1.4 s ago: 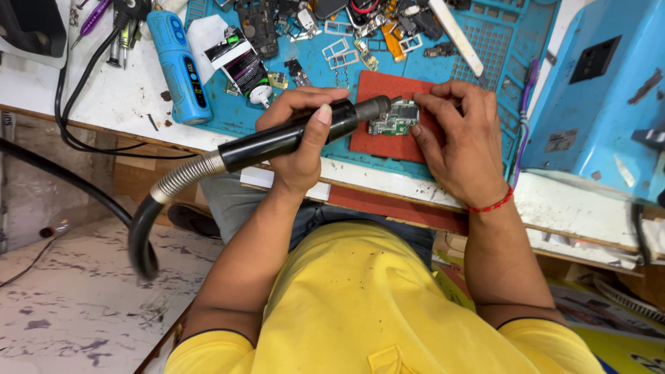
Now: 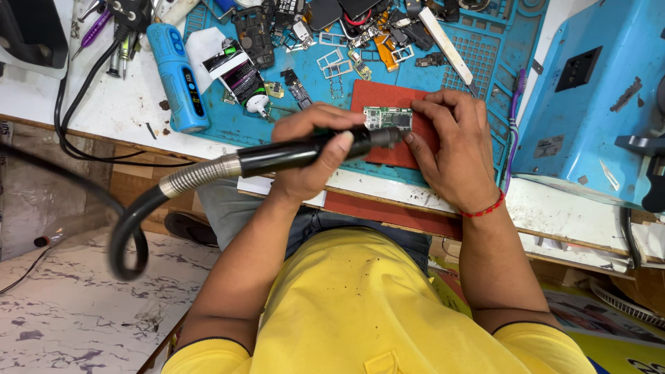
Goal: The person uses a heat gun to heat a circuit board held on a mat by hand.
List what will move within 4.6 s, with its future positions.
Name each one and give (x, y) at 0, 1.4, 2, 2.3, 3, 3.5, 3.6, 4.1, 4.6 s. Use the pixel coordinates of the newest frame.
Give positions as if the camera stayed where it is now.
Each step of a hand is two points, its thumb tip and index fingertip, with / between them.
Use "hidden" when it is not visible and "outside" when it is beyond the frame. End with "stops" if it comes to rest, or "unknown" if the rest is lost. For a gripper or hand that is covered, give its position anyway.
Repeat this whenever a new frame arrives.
black heat gun with hose: (304, 151) (300, 148) (298, 144) (289, 141) (304, 149) (294, 144) (297, 146) (301, 149) (295, 146)
left hand: (345, 134)/(345, 123) (335, 123)/(335, 115) (338, 124)/(338, 115) (332, 120)/(332, 111) (342, 124)/(343, 115) (336, 124)/(335, 115) (335, 120)/(335, 114) (340, 127)/(340, 120) (334, 125)/(334, 119)

